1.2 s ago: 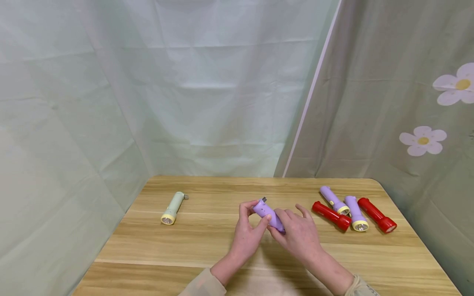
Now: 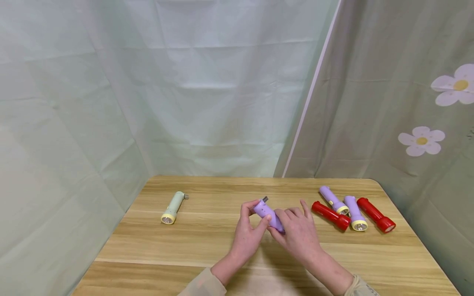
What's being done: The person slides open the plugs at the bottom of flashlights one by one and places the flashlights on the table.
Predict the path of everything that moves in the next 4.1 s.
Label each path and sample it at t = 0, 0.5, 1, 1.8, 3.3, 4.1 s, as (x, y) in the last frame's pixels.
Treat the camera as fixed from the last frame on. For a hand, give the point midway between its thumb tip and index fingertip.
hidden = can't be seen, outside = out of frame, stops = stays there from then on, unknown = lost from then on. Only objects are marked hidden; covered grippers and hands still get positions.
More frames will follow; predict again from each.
purple flashlight with yellow rim: (272, 218) (272, 218) (273, 215) (272, 213) (227, 201) (196, 203)
left hand: (257, 209) (258, 209) (256, 206) (264, 214) (219, 201) (188, 203)
right hand: (265, 222) (265, 223) (266, 220) (266, 217) (281, 217) (281, 224)

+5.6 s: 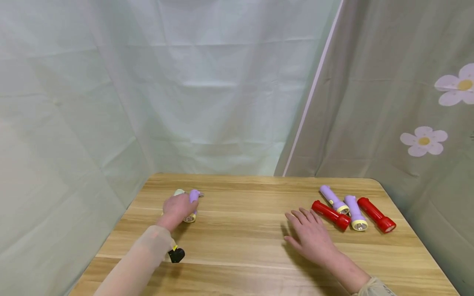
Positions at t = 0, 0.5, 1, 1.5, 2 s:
left hand: (184, 205) (184, 205) (184, 206) (184, 203) (193, 188)

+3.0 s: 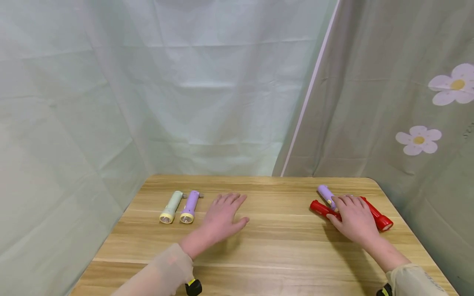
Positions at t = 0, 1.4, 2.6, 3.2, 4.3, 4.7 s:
red flashlight: (328, 214) (327, 216) (318, 221) (317, 222) (303, 212) (302, 212)
left hand: (239, 208) (294, 253) (291, 253) (287, 251) (275, 240) (271, 236)
right hand: (323, 210) (322, 218) (311, 227) (311, 230) (296, 214) (294, 214)

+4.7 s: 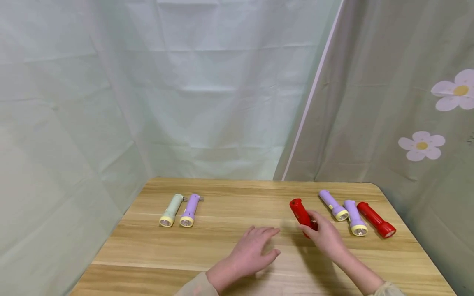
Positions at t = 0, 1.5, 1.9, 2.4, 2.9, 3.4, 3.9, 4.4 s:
red flashlight: (303, 217) (279, 217) (277, 218) stops
left hand: (272, 241) (262, 207) (262, 207) (260, 206) (261, 208) stops
right hand: (295, 219) (272, 222) stops

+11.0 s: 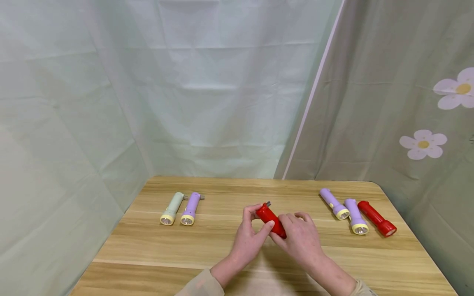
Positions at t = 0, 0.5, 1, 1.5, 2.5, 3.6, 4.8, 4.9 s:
red flashlight: (273, 222) (274, 222) (274, 223) (274, 223) (273, 221) (271, 217) (247, 215) (243, 214)
left hand: (260, 214) (261, 214) (261, 215) (261, 214) (260, 213) (262, 214) (239, 211) (235, 211)

